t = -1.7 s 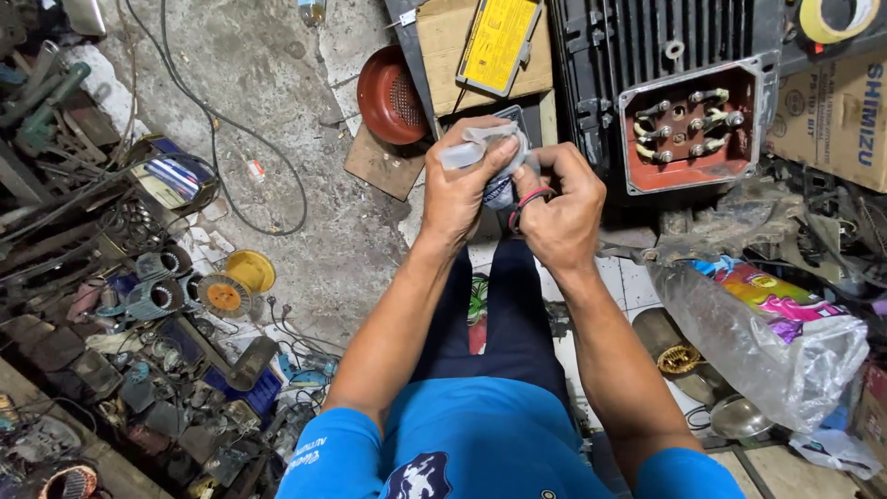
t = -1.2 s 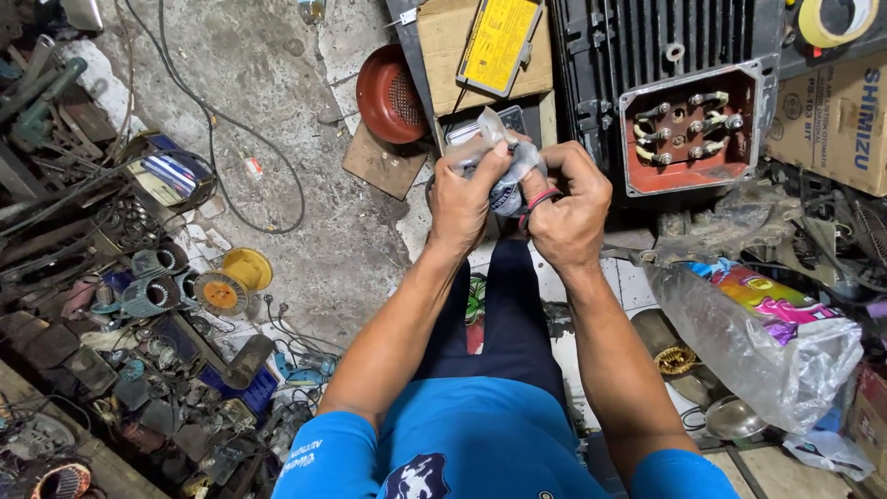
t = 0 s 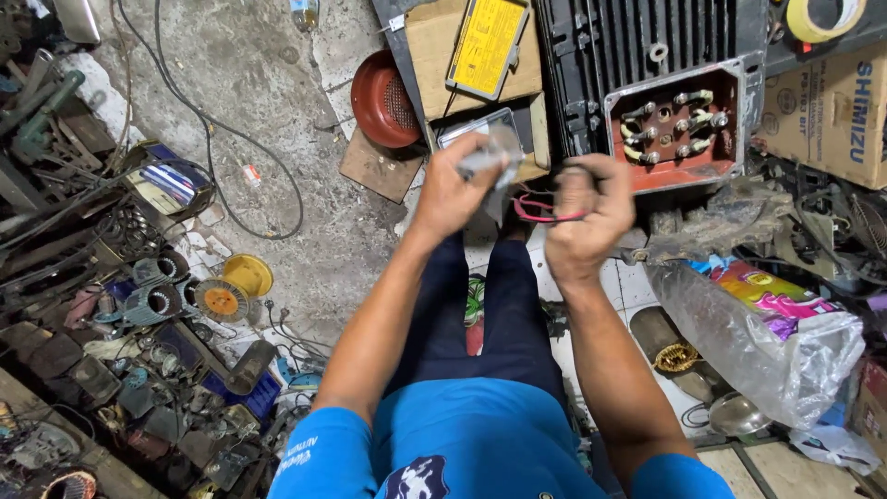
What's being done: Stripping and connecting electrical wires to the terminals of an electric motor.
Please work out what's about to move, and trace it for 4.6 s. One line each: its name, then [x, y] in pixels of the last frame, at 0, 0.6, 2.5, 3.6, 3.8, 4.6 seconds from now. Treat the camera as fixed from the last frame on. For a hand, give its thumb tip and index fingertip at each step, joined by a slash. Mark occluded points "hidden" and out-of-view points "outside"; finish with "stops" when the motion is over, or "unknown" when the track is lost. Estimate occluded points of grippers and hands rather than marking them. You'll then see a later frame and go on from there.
small clear plastic bag: [496, 161] [446, 324] stops
red and black test leads: [546, 207] [614, 208] hidden [530, 165] [479, 199] [458, 269]
left hand: [510, 162]/[503, 158] [507, 80]/[497, 75] [238, 162]/[232, 162] unknown
right hand: [579, 164]/[574, 159] [701, 166]/[695, 158] [509, 254]/[549, 286] [634, 173]/[649, 198] [603, 199]/[615, 220] [477, 270]/[508, 278]

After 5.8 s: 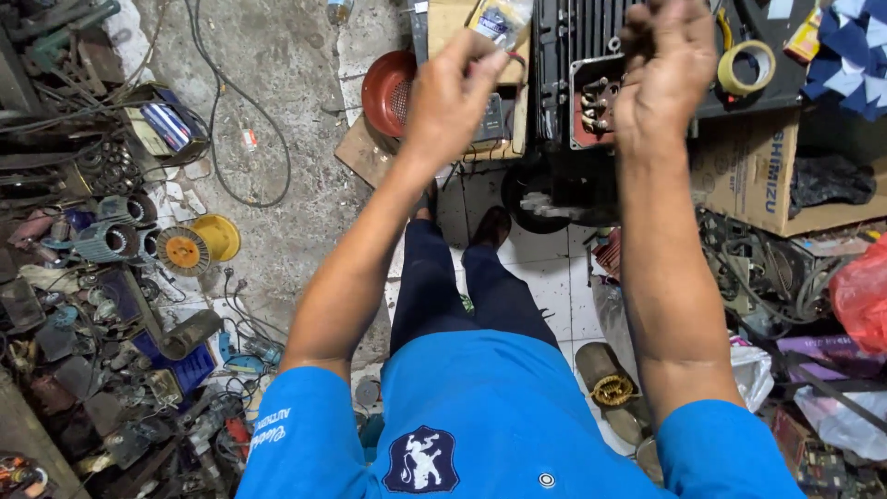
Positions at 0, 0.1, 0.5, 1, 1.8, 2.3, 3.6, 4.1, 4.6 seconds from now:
red and black test leads: [516, 58] [487, 90] [457, 111] [458, 131] [448, 115] [461, 132] [461, 136] [465, 138] [479, 143]
left hand: [497, 54]/[496, 62] [471, 43]/[474, 49] [386, 30]/[379, 51] [395, 60]/[386, 74] [415, 102]/[422, 106] [453, 121]/[457, 123] [439, 115]/[448, 118] [446, 131]/[452, 131] [464, 140]/[467, 145]
right hand: [671, 2]/outside [706, 19]/[705, 10] [706, 121]/[698, 107] [591, 157]/[594, 152] [505, 175]/[504, 160] [465, 172]/[465, 164] [479, 193]/[477, 195] [470, 189]/[471, 200] [493, 165]/[485, 175]

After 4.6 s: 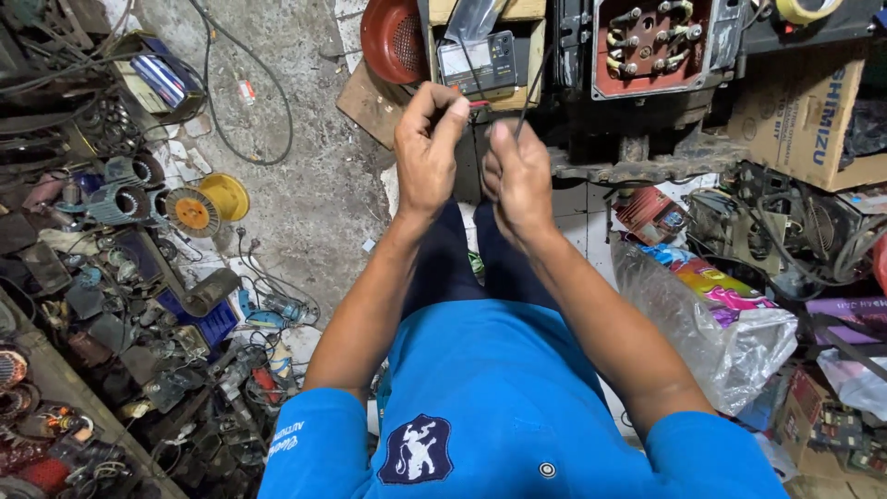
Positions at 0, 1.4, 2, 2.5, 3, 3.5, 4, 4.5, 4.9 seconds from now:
red and black test leads: [480, 107] [471, 105] [472, 113] [487, 97] [491, 97] [491, 95] [494, 90] [505, 93] [510, 96]
left hand: [460, 105]/[465, 111] [457, 90]/[464, 97] [463, 99]/[475, 81] [478, 110]/[486, 92] [469, 97]/[475, 69] [474, 104]/[481, 70] [475, 108]/[488, 71] [480, 115]/[498, 77] [467, 116]/[504, 79]
right hand: [497, 131]/[489, 142] [512, 115]/[493, 110] [500, 141]/[484, 118] [495, 109]/[515, 94] [509, 98]/[516, 76] [511, 101]/[514, 78] [509, 102]/[505, 85] [508, 107]/[520, 81] [520, 101]/[520, 94]

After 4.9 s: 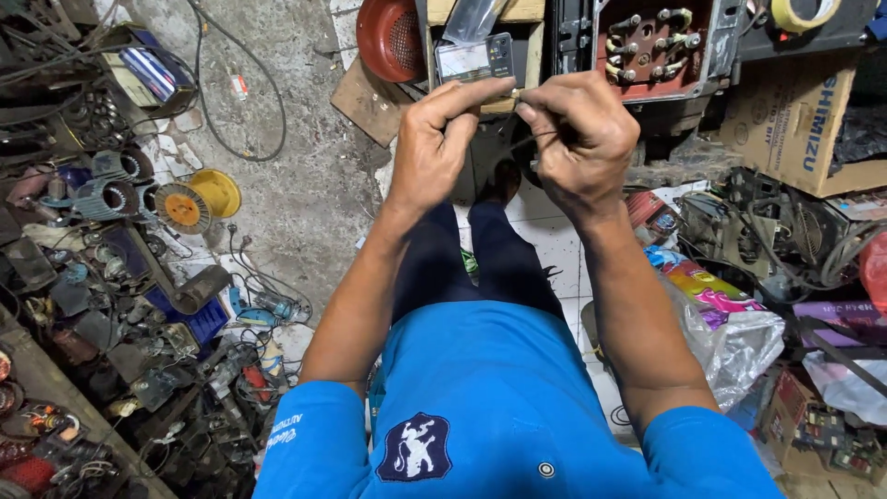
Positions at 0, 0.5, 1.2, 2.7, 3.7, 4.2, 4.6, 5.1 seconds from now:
red and black test leads: [516, 100] [511, 107] [511, 110] [422, 117] [401, 108] [398, 110] [433, 148] [443, 160]
left hand: [472, 118]/[510, 83] [512, 121]/[510, 91] [492, 131]/[492, 117] [281, 139]/[279, 118] [249, 108]/[245, 91] [249, 119]/[248, 104] [339, 158]/[332, 165] [381, 216]/[376, 165]
right hand: [526, 105]/[527, 99] [519, 108]/[511, 100] [552, 90]/[553, 94] [575, 97]/[570, 98] [565, 118]/[566, 95] [550, 115]/[555, 103] [532, 136]/[536, 129] [522, 153]/[521, 145]

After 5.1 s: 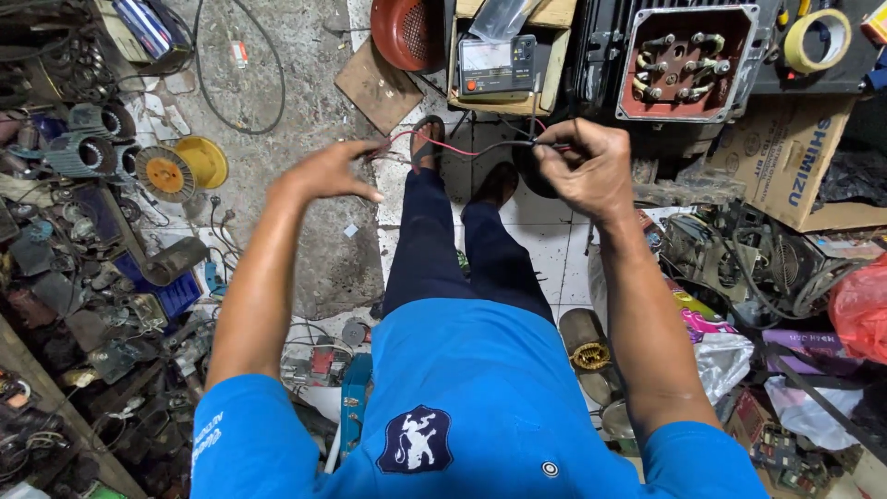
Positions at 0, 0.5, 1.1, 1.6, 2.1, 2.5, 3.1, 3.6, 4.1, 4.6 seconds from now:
red and black test leads: [457, 147] [512, 153] [510, 148] [510, 157] [507, 143] [500, 151] [441, 120] [406, 155] [396, 168] [419, 202]
left hand: [385, 199]/[382, 145] [498, 152]/[513, 167] [511, 166]/[510, 172] [507, 166]/[515, 157] [496, 165]/[502, 152] [486, 165]/[495, 156] [401, 114]/[409, 105] [367, 152]/[371, 143] [345, 168]/[347, 159] [381, 142]/[375, 149]
right hand: [541, 149]/[542, 141] [519, 166]/[519, 162] [541, 146]/[516, 132] [519, 141]/[514, 159] [532, 109]/[527, 132] [531, 116]/[505, 126] [478, 126]/[472, 134] [445, 170]/[452, 172] [446, 179]/[451, 181] [427, 218]/[433, 225]

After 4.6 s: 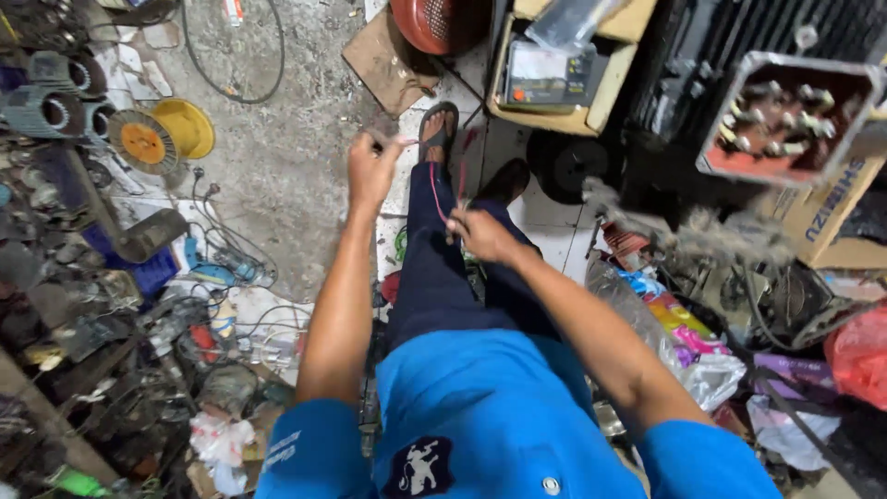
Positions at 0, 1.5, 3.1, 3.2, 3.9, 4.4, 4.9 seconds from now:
red and black test leads: [441, 208] [439, 237] [454, 76] [456, 81] [485, 112] [558, 129] [640, 120]
left hand: [404, 140]/[395, 144] [362, 138]/[355, 154] outside outside [220, 30]/[255, 69] [421, 66]/[446, 46] [606, 166]/[609, 163]
right hand: [447, 226]/[453, 233] [477, 279]/[480, 294] [771, 242]/[746, 260] [777, 225]/[757, 238] [759, 171]/[746, 197] [652, 151]/[640, 168] [692, 105]/[683, 118]

